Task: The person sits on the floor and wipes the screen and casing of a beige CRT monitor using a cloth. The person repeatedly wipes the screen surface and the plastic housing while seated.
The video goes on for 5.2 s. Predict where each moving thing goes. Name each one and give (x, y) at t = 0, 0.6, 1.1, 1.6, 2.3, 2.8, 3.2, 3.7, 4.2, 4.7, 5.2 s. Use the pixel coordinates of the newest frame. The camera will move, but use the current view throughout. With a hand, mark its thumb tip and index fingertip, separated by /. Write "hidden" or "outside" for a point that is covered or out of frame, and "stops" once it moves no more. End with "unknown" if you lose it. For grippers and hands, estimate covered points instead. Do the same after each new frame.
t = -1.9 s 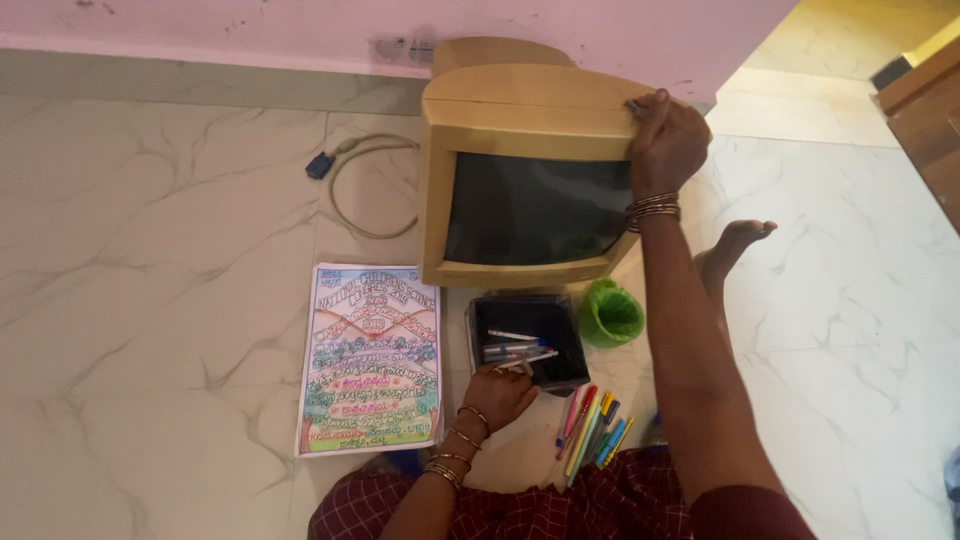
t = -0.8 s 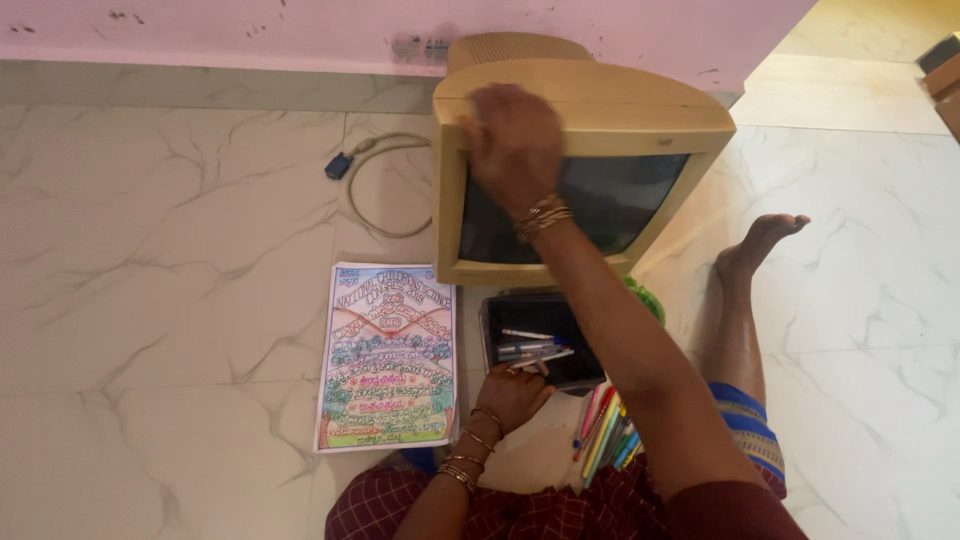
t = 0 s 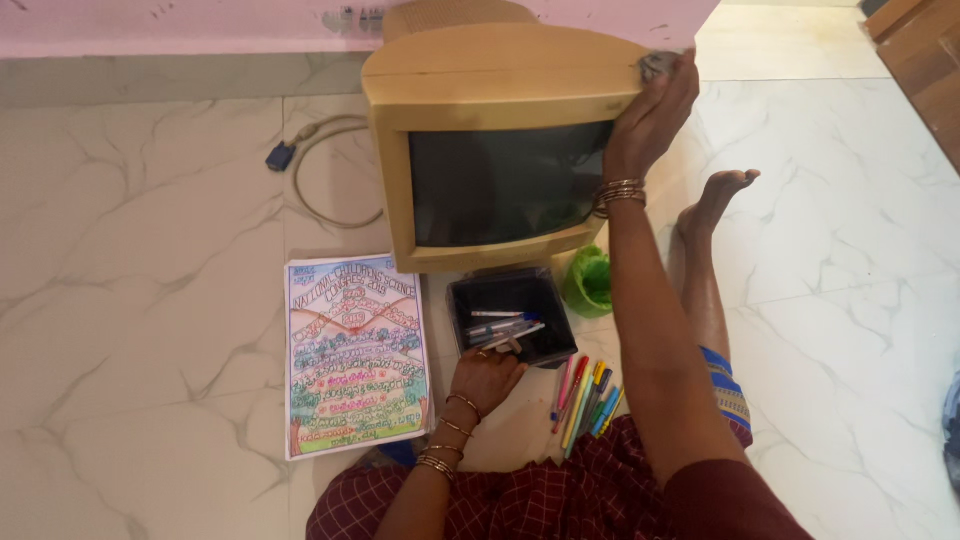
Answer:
small grey cloth: (657, 66) (622, 160) (602, 206) (598, 220) (572, 234) (526, 261) (518, 252) (474, 254) (446, 251) (426, 254) (406, 244)
right hand: (661, 78)/(686, 50) (622, 159)/(660, 133) (596, 212)/(626, 180) (597, 227)/(609, 209) (569, 242)/(574, 233) (535, 257)/(538, 252) (525, 246)/(526, 243) (470, 264)/(462, 260) (447, 262)/(441, 260) (448, 268)/(436, 261) (427, 250)/(411, 240)

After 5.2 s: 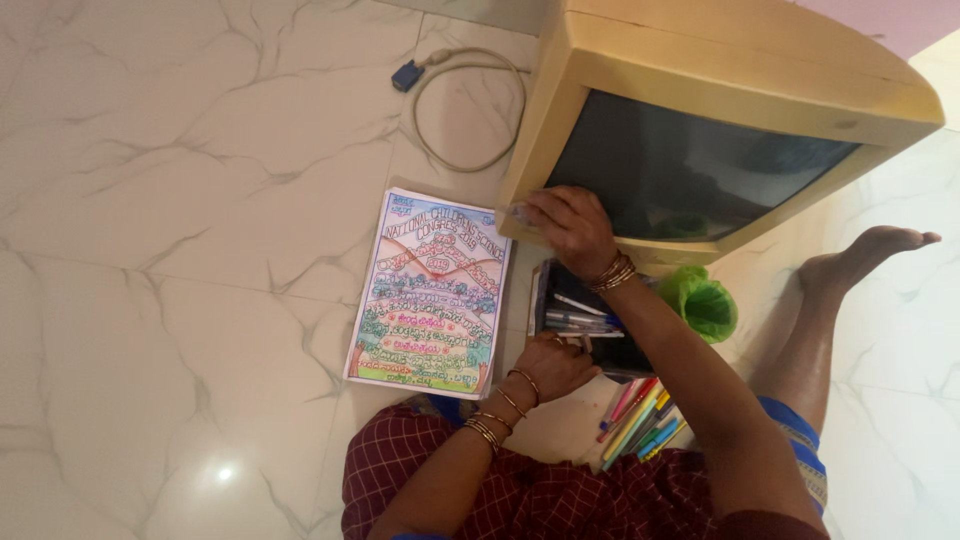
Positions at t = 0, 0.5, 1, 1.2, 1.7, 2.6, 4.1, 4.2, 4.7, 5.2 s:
small grey cloth: (523, 212) (543, 144) (558, 182) (640, 135) (695, 148) (695, 249) (749, 164) (821, 176) (699, 256) (816, 166)
right hand: (543, 225)/(531, 209) (572, 161)/(554, 148) (594, 208)/(577, 179) (652, 159)/(649, 131) (706, 175)/(710, 143) (696, 258)/(691, 255) (769, 178)/(771, 154) (830, 187)/(831, 166) (711, 261)/(708, 257) (823, 186)/(824, 172)

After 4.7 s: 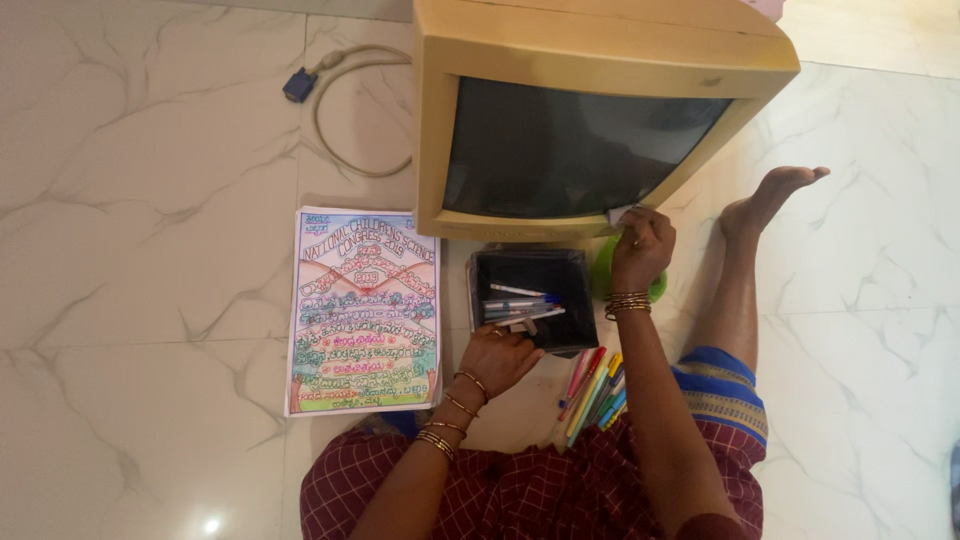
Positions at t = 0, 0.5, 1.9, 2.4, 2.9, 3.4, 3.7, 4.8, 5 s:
small grey cloth: (621, 216) (706, 112) (592, 212) (602, 188) (617, 118) (536, 211) (561, 108) (483, 178) (476, 99)
right hand: (633, 219)/(629, 216) (717, 131)/(714, 117) (607, 218)/(596, 212) (601, 193)/(599, 190) (634, 141)/(621, 119) (557, 222)/(538, 211) (578, 124)/(573, 114) (507, 192)/(492, 176) (503, 102)/(493, 91)

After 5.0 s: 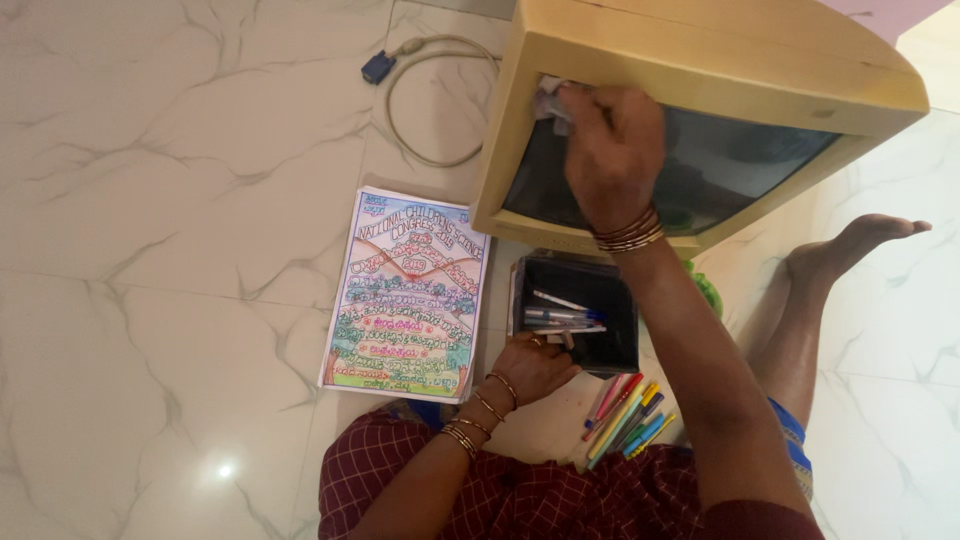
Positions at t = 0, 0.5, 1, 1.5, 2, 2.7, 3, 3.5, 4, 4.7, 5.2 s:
small grey cloth: (552, 102) (505, 210) (530, 148) (664, 138) (825, 156) (690, 247) (560, 235) (510, 200) (525, 224) (573, 211) (586, 238)
right hand: (579, 108)/(572, 96) (513, 214)/(506, 202) (554, 161)/(544, 142) (683, 143)/(692, 124) (836, 182)/(835, 152) (696, 253)/(694, 245) (573, 241)/(565, 234) (521, 205)/(518, 195) (546, 232)/(525, 217) (594, 219)/(582, 215) (605, 243)/(592, 234)

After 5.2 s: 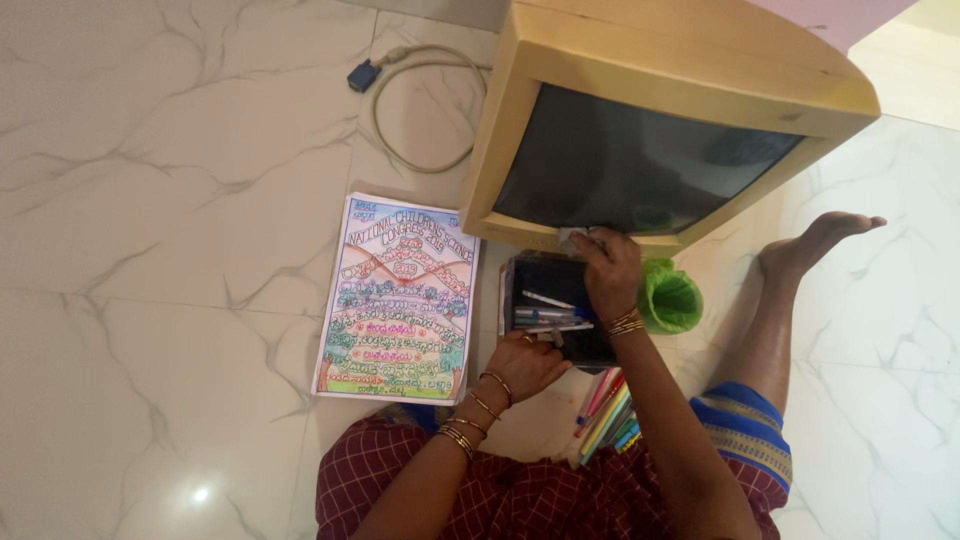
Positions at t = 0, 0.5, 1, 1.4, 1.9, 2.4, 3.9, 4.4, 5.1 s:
small grey cloth: (574, 237) (638, 188) (710, 153) (629, 246) (683, 216) (737, 196) (698, 84) (781, 137) (494, 151)
right hand: (593, 241)/(580, 233) (655, 197)/(646, 185) (729, 165)/(719, 150) (651, 249)/(638, 240) (702, 232)/(692, 218) (752, 208)/(747, 196) (728, 115)/(716, 75) (779, 162)/(780, 146) (511, 179)/(490, 166)

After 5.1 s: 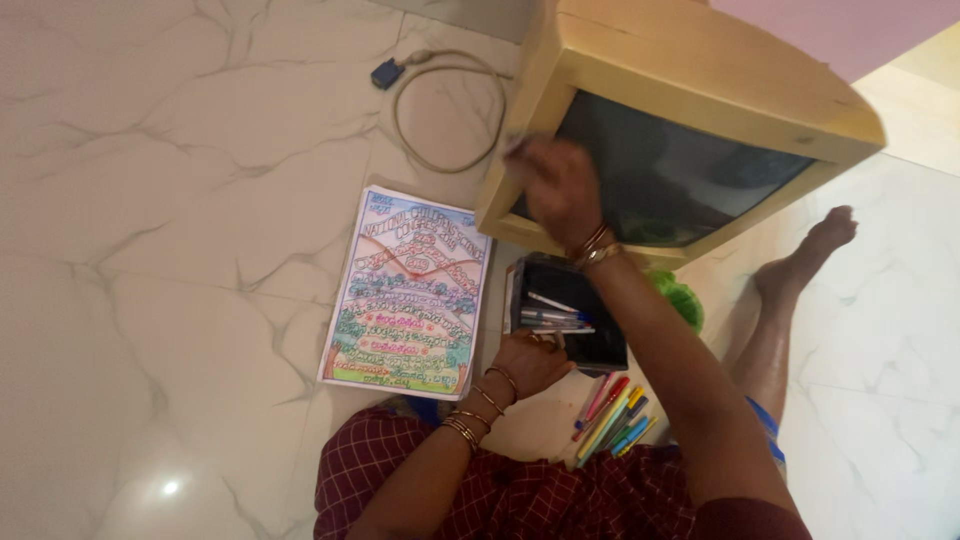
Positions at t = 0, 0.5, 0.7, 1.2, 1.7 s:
small grey cloth: (514, 147) (546, 241) (626, 262) (774, 202) (700, 267)
left hand: (570, 366)/(548, 367) (565, 378)/(565, 359) (561, 381)/(567, 358) (541, 374)/(568, 360) (534, 370)/(563, 360)
right hand: (528, 175)/(510, 161) (549, 270)/(547, 261) (634, 279)/(627, 274) (775, 207)/(778, 213) (714, 287)/(707, 278)

